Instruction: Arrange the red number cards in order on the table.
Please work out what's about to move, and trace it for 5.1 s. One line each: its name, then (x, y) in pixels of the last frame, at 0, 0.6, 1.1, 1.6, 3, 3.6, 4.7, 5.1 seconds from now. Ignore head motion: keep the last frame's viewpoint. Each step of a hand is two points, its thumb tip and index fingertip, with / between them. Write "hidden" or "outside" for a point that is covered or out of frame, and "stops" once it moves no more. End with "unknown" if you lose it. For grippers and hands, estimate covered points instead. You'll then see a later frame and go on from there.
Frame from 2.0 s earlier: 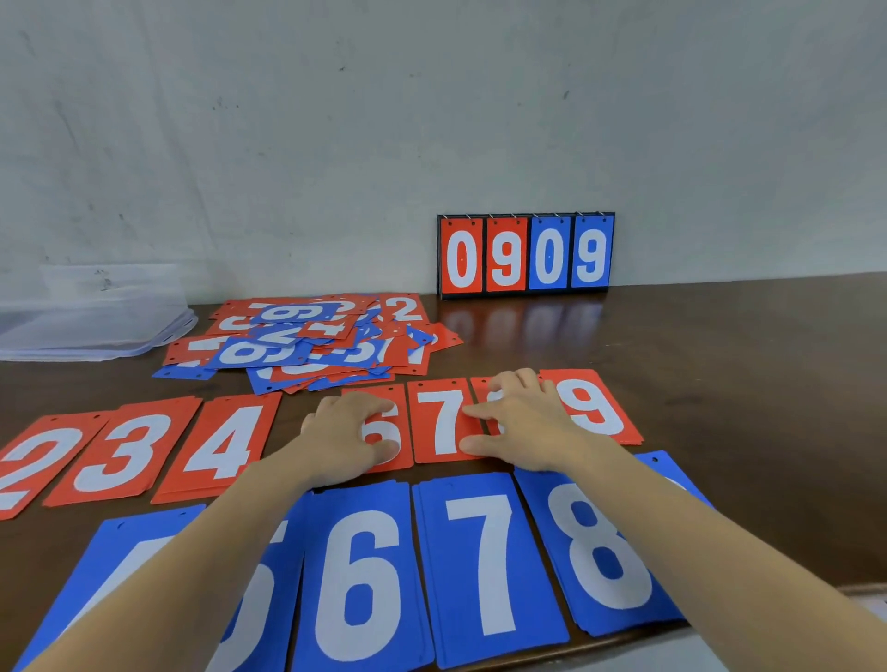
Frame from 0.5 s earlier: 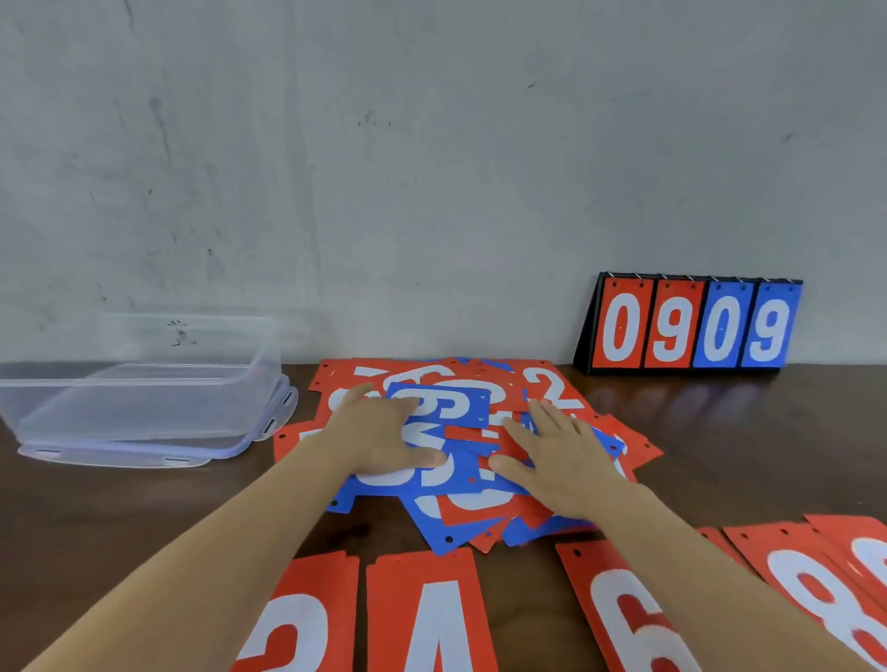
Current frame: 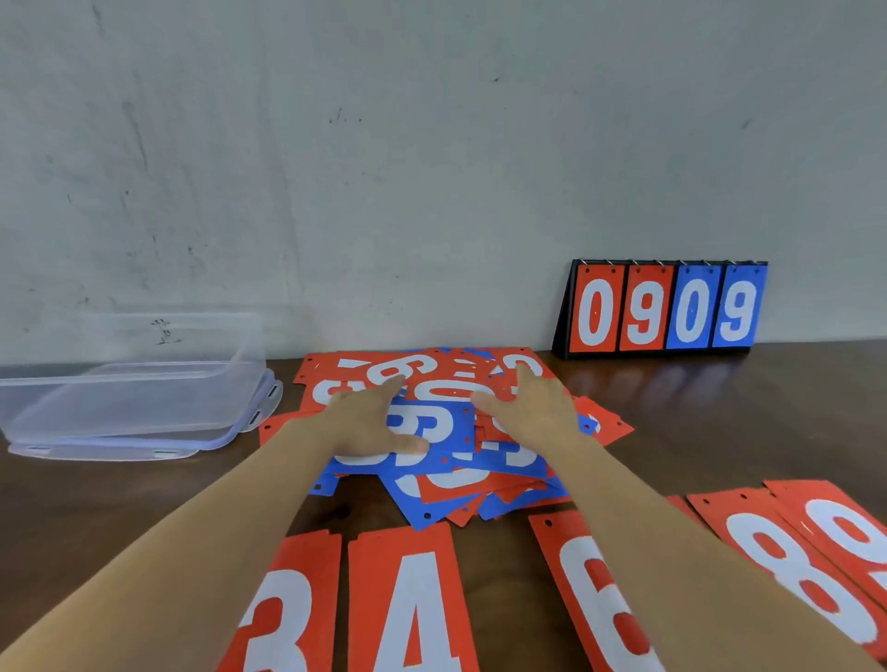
blue 6 card: (423, 423) (414, 404) (363, 355) (333, 434) outside outside outside outside
red 0 card: (455, 392) (480, 381) (483, 342) (410, 499) outside outside outside outside
left hand: (429, 439)/(406, 375) (400, 394)/(399, 370) (334, 364)/(338, 364) (310, 471)/(328, 465) outside outside outside/(340, 607) (407, 580)/(359, 507)
right hand: (474, 393)/(518, 369) (490, 394)/(514, 372) (520, 343)/(517, 328) (442, 446)/(480, 473) outside/(89, 611) outside outside (661, 623)/(671, 570)

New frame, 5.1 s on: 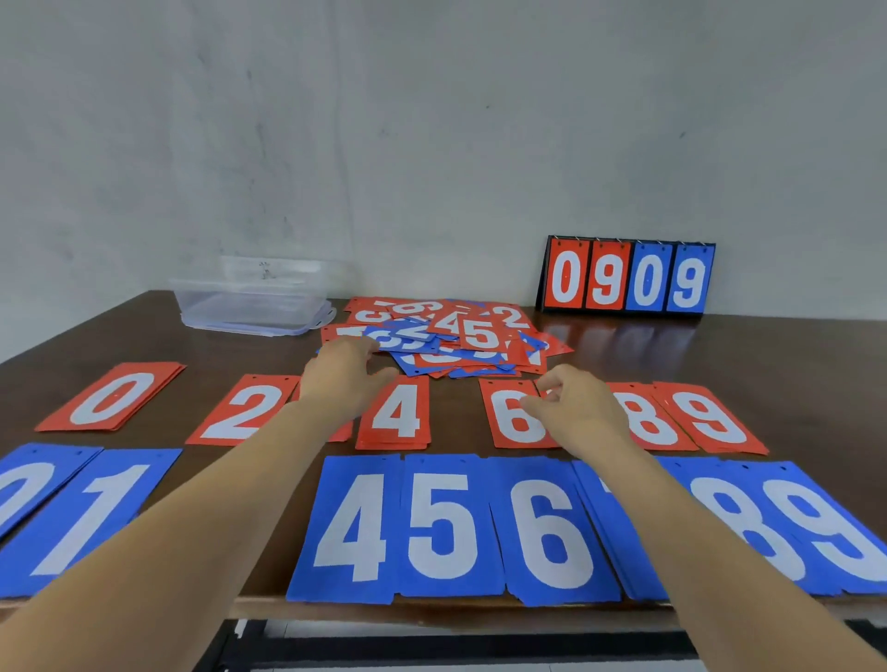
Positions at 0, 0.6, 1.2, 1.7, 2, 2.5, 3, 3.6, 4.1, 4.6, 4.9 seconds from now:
red 4 card: (448, 324) (448, 324) (458, 317) (475, 306) (479, 304) (506, 301) (438, 334) (397, 374) (401, 408) (418, 412) (396, 395)
red 5 card: (480, 335) (480, 335) (518, 325) (532, 322) (538, 307) (594, 311) (569, 340) (480, 350) (475, 394) (462, 416) (481, 423)
left hand: (393, 366)/(373, 339) (452, 316)/(425, 303) (470, 326)/(428, 315) (474, 324)/(455, 300) (463, 300)/(468, 295) (486, 306)/(490, 307) (422, 332)/(413, 334) (384, 376)/(379, 380) (386, 400)/(372, 385) (451, 401)/(448, 373) (508, 432)/(509, 396)
right hand: (519, 393)/(536, 379) (459, 327)/(509, 314) (517, 331)/(534, 323) (529, 327)/(547, 316) (549, 304)/(551, 305) (610, 308)/(610, 306) (583, 339)/(582, 338) (495, 351)/(498, 356) (488, 390)/(497, 396) (567, 396)/(579, 390) (539, 427)/(562, 403)

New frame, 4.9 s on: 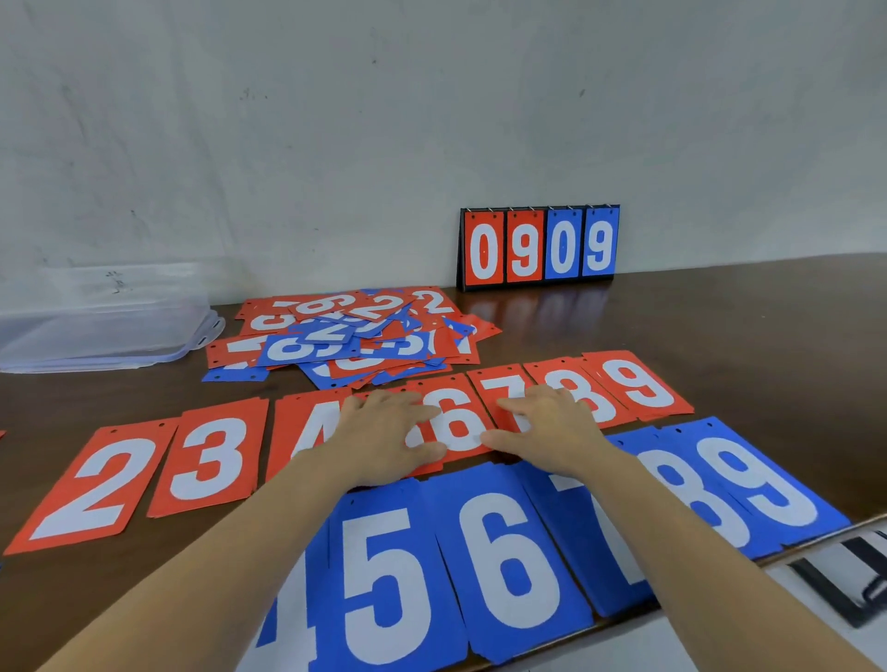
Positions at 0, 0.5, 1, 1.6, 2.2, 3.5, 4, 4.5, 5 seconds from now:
red 5 card: (416, 436) (414, 435) (396, 429) (379, 426) stops
red 2 card: (377, 308) (377, 308) (377, 308) (377, 308) (377, 308) (377, 308) (377, 308) (395, 337) (397, 329)
left hand: (447, 442)/(443, 399) (423, 428)/(419, 389) (382, 419)/(374, 380) (313, 459)/(308, 416) (299, 450)/(293, 406) (323, 347)/(303, 314) (348, 347)/(314, 309) (320, 307)/(303, 302) (331, 314)/(306, 296)
right hand: (480, 430)/(500, 395) (481, 424)/(493, 389) (442, 423)/(446, 388) (380, 451)/(378, 420) (396, 431)/(402, 411) (384, 337)/(400, 325) (351, 335)/(366, 315) (393, 312)/(409, 309) (369, 333)/(413, 293)

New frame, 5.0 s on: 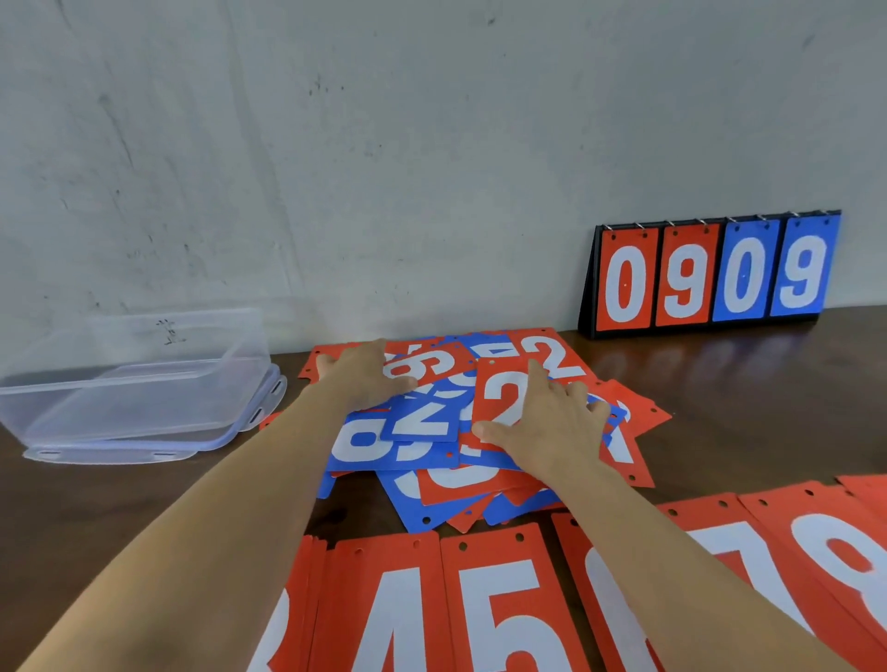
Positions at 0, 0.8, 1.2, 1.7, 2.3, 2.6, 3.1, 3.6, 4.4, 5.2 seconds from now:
red 6 card: (419, 366) (408, 323) (389, 250) (293, 374) (246, 505) (308, 559) (424, 608) (493, 631) (628, 588) (627, 615)
red 2 card: (504, 398) (500, 353) (382, 350) (197, 451) outside outside outside outside outside outside
left hand: (417, 374)/(385, 345) (384, 331)/(377, 329) (339, 387)/(369, 380) (135, 475)/(168, 464) outside outside outside outside/(69, 613) (455, 551)/(409, 466) (479, 455)/(421, 387)
right hand: (472, 416)/(534, 353) (534, 361)/(525, 367) (425, 357)/(421, 358) (247, 438)/(253, 432) (224, 566)/(222, 521) (292, 646)/(294, 586) outside/(464, 560) outside/(550, 592) (670, 616)/(678, 548) (526, 432)/(547, 398)

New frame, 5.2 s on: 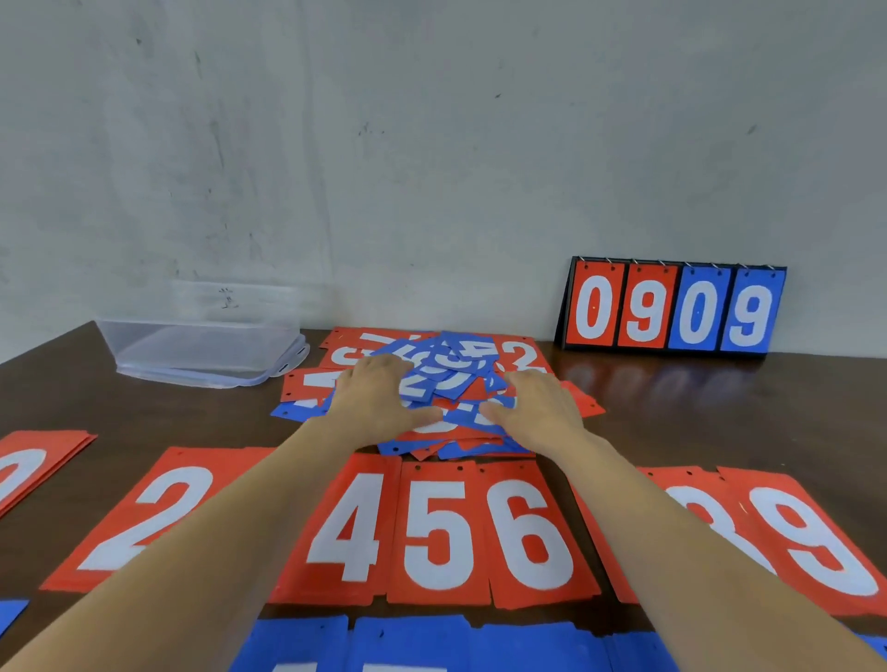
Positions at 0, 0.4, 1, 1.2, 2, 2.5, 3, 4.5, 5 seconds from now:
blue 3 card: hidden hidden hidden (443, 378) (426, 381) (459, 375) (449, 378) (427, 407) (222, 497)
blue 4 card: (474, 348) (474, 348) (474, 348) (474, 348) (468, 381) (495, 394) (489, 396) (548, 376) (510, 446)
left hand: (441, 409)/(409, 358) (470, 415)/(439, 357) (462, 407)/(421, 388) (456, 408)/(424, 377) (437, 382)/(425, 403) (469, 381)/(425, 378) (462, 391)/(444, 350) (403, 402)/(406, 390) (186, 484)/(198, 472)
right hand: (480, 400)/(504, 381) (453, 361)/(471, 345) (447, 369)/(466, 349) (447, 378)/(454, 364) (472, 399)/(485, 413) (470, 392)/(524, 378) (489, 400)/(526, 357) (578, 399)/(588, 397) (540, 475)/(546, 484)

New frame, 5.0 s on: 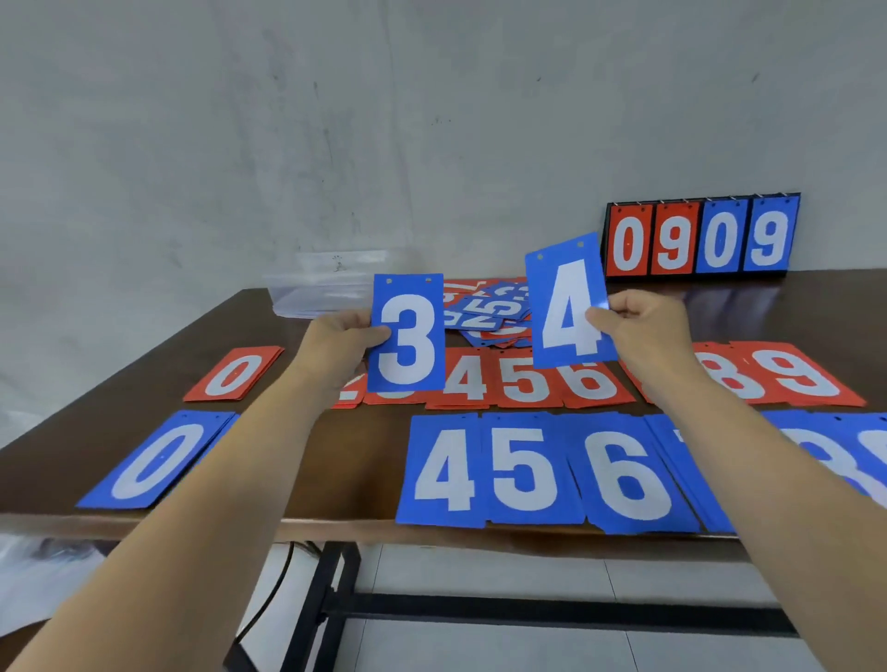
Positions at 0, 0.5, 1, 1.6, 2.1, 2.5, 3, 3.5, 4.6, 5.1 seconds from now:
blue 3 card: (407, 334) (354, 435) (382, 451) (380, 454) (386, 455) (383, 454) (393, 444) (382, 451) stops
blue 4 card: (570, 303) (466, 403) (442, 465) stops
left hand: (390, 325)/(392, 323) (321, 421)/(315, 413) (341, 444)/(325, 416) (370, 471)/(372, 437) (350, 464)/(356, 431) (231, 457)/(235, 431) (183, 475)/(195, 436) (176, 465)/(187, 426) (440, 321)/(422, 317) (468, 317)/(426, 312)
right hand: (590, 306)/(594, 314) (486, 402)/(488, 402) (464, 449)/(485, 428) (436, 511)/(448, 505) (437, 501)/(447, 493) (352, 510)/(364, 489) (292, 519)/(326, 497) (267, 504)/(310, 475) (520, 322)/(538, 311) (494, 305)/(518, 292)

